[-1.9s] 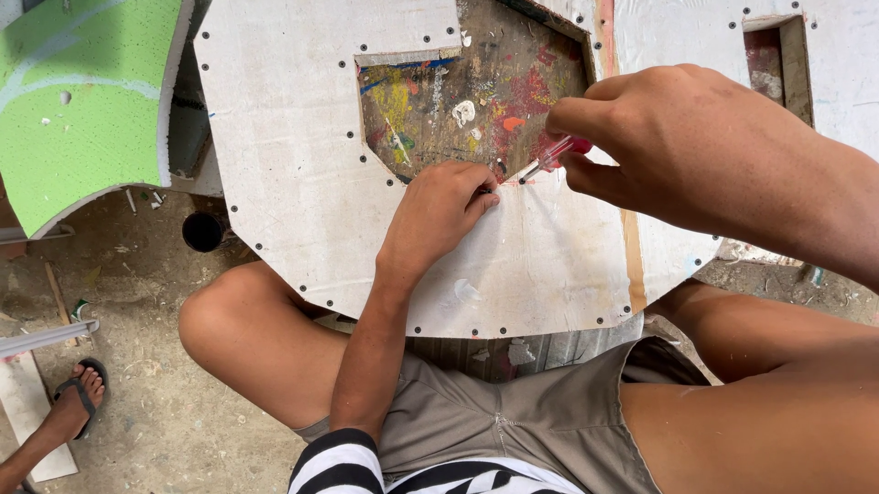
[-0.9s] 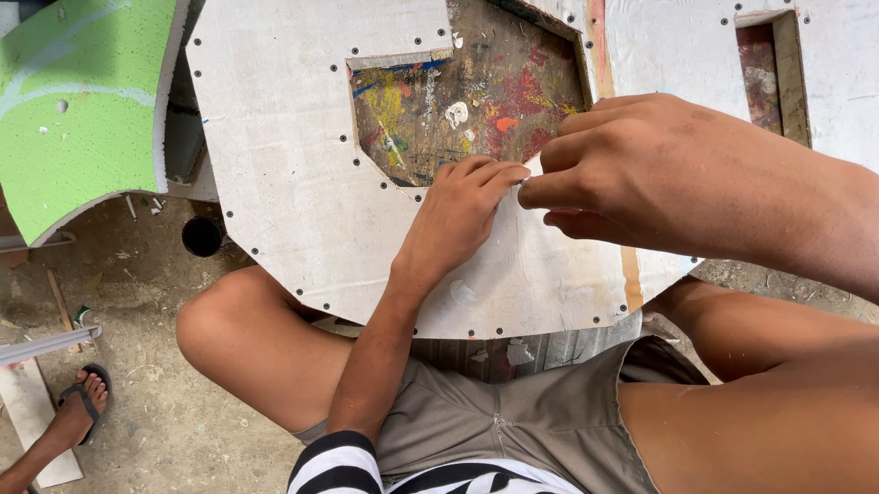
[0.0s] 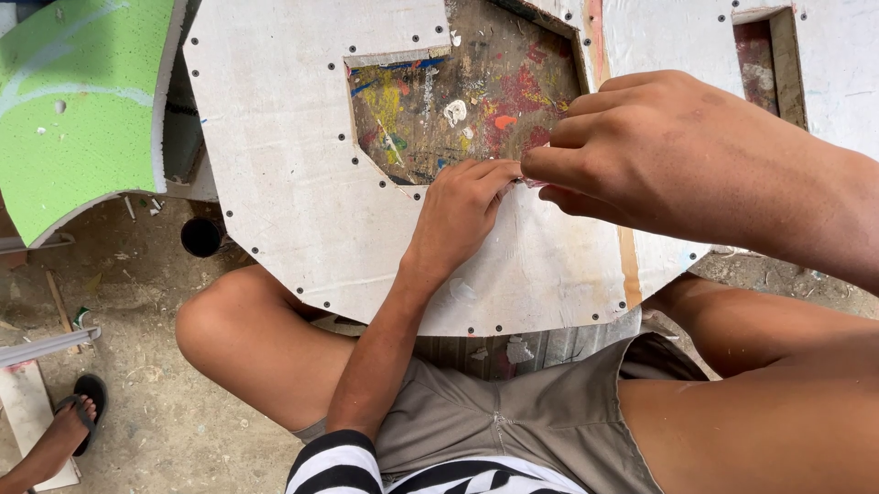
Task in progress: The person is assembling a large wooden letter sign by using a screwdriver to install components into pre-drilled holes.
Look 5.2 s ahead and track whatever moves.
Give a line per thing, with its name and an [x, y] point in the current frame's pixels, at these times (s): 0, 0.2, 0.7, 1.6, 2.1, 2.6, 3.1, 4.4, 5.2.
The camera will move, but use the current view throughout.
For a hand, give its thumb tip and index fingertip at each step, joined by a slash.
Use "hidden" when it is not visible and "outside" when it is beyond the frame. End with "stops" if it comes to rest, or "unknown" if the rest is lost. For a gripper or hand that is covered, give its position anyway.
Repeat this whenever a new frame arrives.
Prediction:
red-handled screwdriver: [536, 182] [535, 181] [566, 149] [560, 143] [551, 176] [567, 155] [563, 160] [544, 163] [539, 162]
left hand: [503, 186]/[522, 170] [502, 186]/[521, 170] [490, 194]/[527, 168] [488, 193]/[520, 170] [511, 187]/[524, 173] [519, 182]/[523, 162] [523, 181]/[520, 180] [535, 184]/[548, 143] [537, 176]/[538, 144]
right hand: [550, 196]/[569, 177] [550, 197]/[568, 177] [554, 155]/[617, 140] [581, 171]/[572, 177] [555, 172]/[567, 146] [520, 167]/[612, 167] [550, 152]/[637, 175] [517, 159]/[586, 168] [556, 161]/[585, 176]

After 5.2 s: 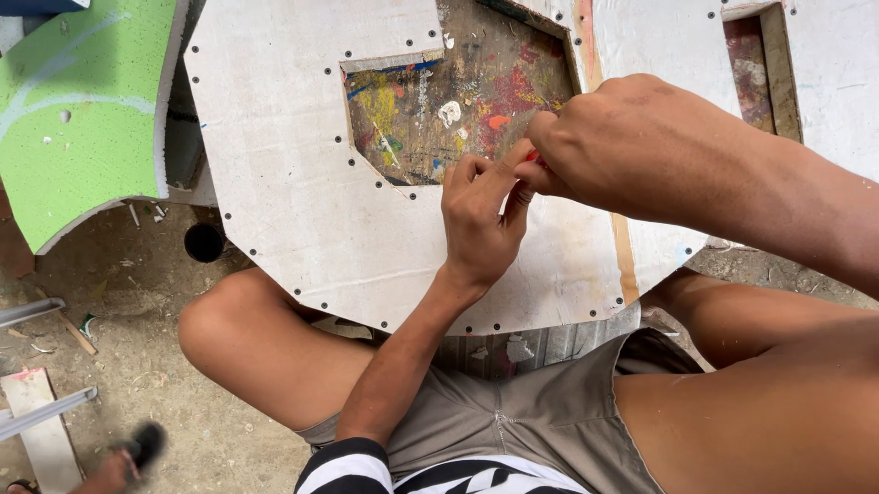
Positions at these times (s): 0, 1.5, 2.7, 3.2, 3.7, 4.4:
red-handled screwdriver: [532, 159] [527, 151] [531, 166] [537, 148] [527, 159] [517, 170]
left hand: [530, 173]/[530, 141] [547, 143]/[523, 120] [543, 173]/[529, 167] [545, 173]/[543, 127] [540, 166]/[534, 149] [529, 162]/[519, 145]
right hand: [548, 157]/[576, 172] [584, 134]/[561, 136] [546, 158]/[572, 147] [565, 168]/[529, 169] [575, 130]/[576, 143] [536, 168]/[526, 162]

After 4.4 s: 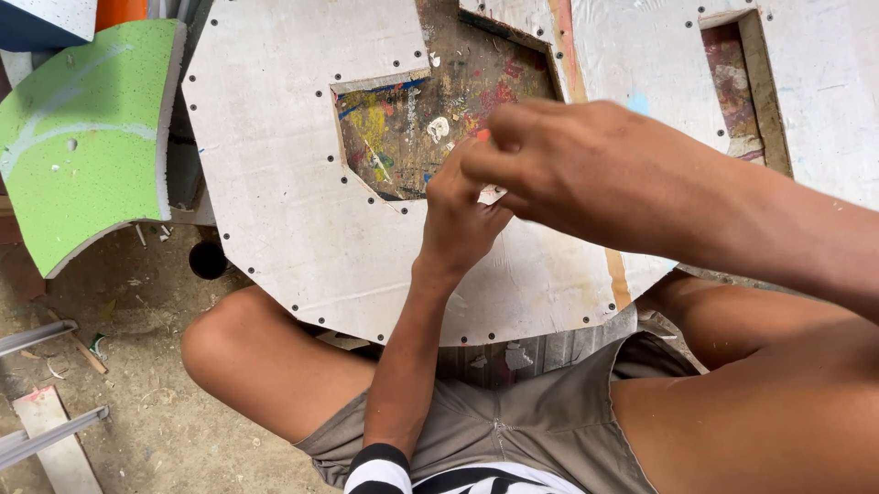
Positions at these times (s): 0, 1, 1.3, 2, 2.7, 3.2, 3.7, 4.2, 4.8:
red-handled screwdriver: [500, 187] [507, 178] [505, 160] [502, 152] [512, 175] [497, 169] [493, 183] [494, 167] [511, 152]
left hand: [514, 177]/[502, 162] [520, 177]/[501, 163] [516, 185]/[511, 170] [520, 183]/[509, 159] [515, 177]/[504, 161] [505, 189]/[511, 176] [527, 185]/[519, 146] [523, 176]/[498, 165] [516, 179]/[524, 162]
right hand: [517, 185]/[506, 180] [553, 167]/[533, 166] [554, 179]/[516, 192] [543, 184]/[503, 177] [521, 173]/[509, 151] [530, 177]/[523, 196] [529, 180]/[515, 165] [534, 160]/[530, 155] [560, 162]/[513, 170]

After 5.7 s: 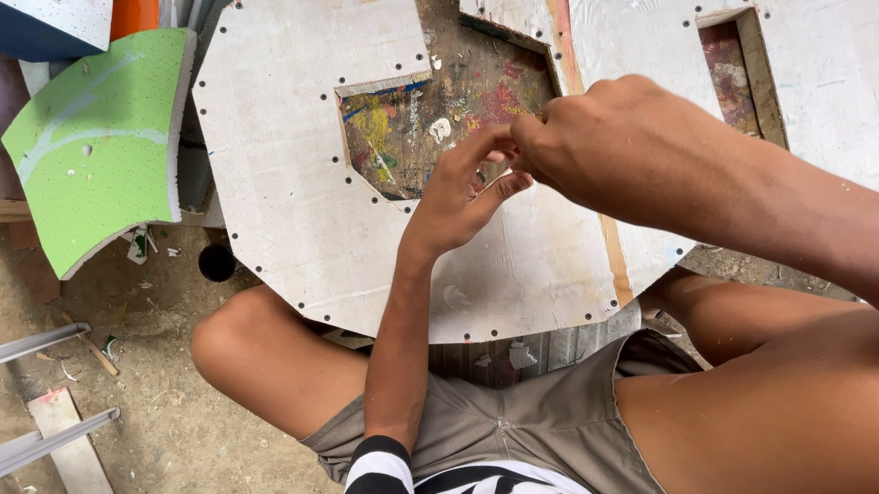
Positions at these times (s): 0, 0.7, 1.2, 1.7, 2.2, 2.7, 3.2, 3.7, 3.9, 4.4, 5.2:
red-handled screwdriver: [510, 158] [507, 166] [512, 171] [497, 161] [417, 191] [421, 186] [418, 161] [420, 160] [419, 164] [412, 155] [404, 152]
large white wooden letter sign: [533, 231] [533, 231] [533, 231] [515, 227] [502, 235] [499, 232] [494, 223] [488, 224] [484, 227] [480, 229] [484, 222]
left hand: [535, 178]/[528, 150] [528, 174]/[498, 171] [285, 172]/[262, 170] [238, 202]/[229, 202] [250, 197]/[237, 194] [247, 195]/[232, 184] [249, 185]/[235, 175] [238, 189]/[233, 177] [233, 191]/[232, 176] [246, 172]/[231, 158] [243, 161]/[236, 147]
right hand: [551, 156]/[551, 148] [521, 160]/[545, 157] [527, 181]/[529, 168] [504, 173]/[512, 160] [426, 202]/[428, 190] [430, 195]/[428, 185] [428, 170]/[428, 156] [427, 167]/[429, 152] [426, 170]/[431, 157] [428, 180]/[416, 174] [425, 171]/[415, 171]

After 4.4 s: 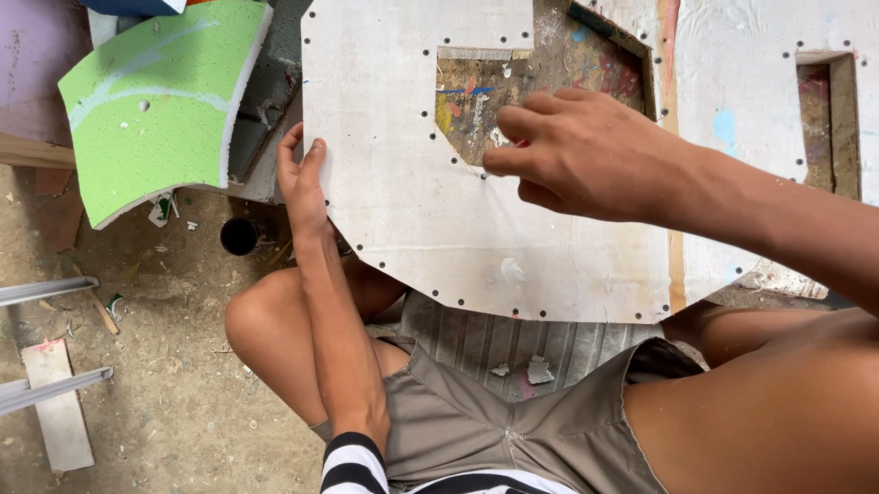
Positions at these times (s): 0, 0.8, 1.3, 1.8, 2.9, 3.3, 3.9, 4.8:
red-handled screwdriver: [514, 145] [505, 142] [527, 150] [505, 128] [490, 123] [492, 128] [488, 134] [490, 123]
large white wooden letter sign: [592, 226] [597, 219] [625, 238] [608, 218] [549, 188] stops
right hand: [524, 173]/[514, 165] [521, 163]/[513, 162] [524, 157]/[517, 139] [484, 140]/[482, 122] [465, 91]/[461, 116] [503, 50]/[513, 100] [498, 83]/[528, 110] [471, 111]/[509, 133]

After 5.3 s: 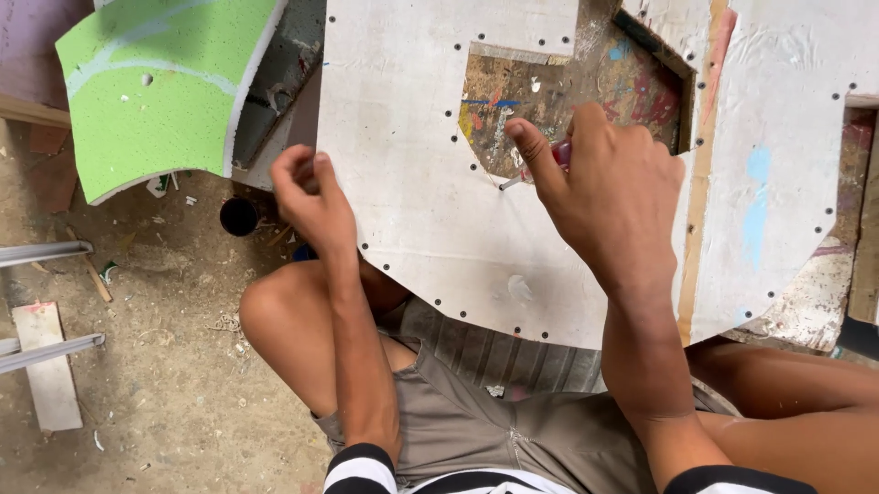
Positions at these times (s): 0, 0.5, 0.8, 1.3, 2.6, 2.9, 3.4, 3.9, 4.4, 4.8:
red-handled screwdriver: [547, 161] [531, 176] [533, 170] [526, 158] [545, 175] [578, 167] [531, 172] [534, 167] [526, 159] [546, 164]
left hand: [319, 161]/[309, 152] [496, 117]/[539, 142] [561, 119]/[531, 179] [576, 127]/[536, 162] [556, 171]/[549, 159] [574, 186]/[576, 145] [546, 169]/[521, 172] [539, 174]/[522, 172] [532, 179]/[534, 155] [538, 179]/[528, 163]
right hand: [514, 126]/[582, 160] [533, 145]/[557, 81] [545, 148]/[563, 77] [540, 143]/[571, 96] [551, 165]/[586, 177] [581, 162]/[605, 165] [547, 172]/[535, 138] [528, 158]/[548, 155] [530, 166]/[535, 159] [518, 172]/[559, 156]

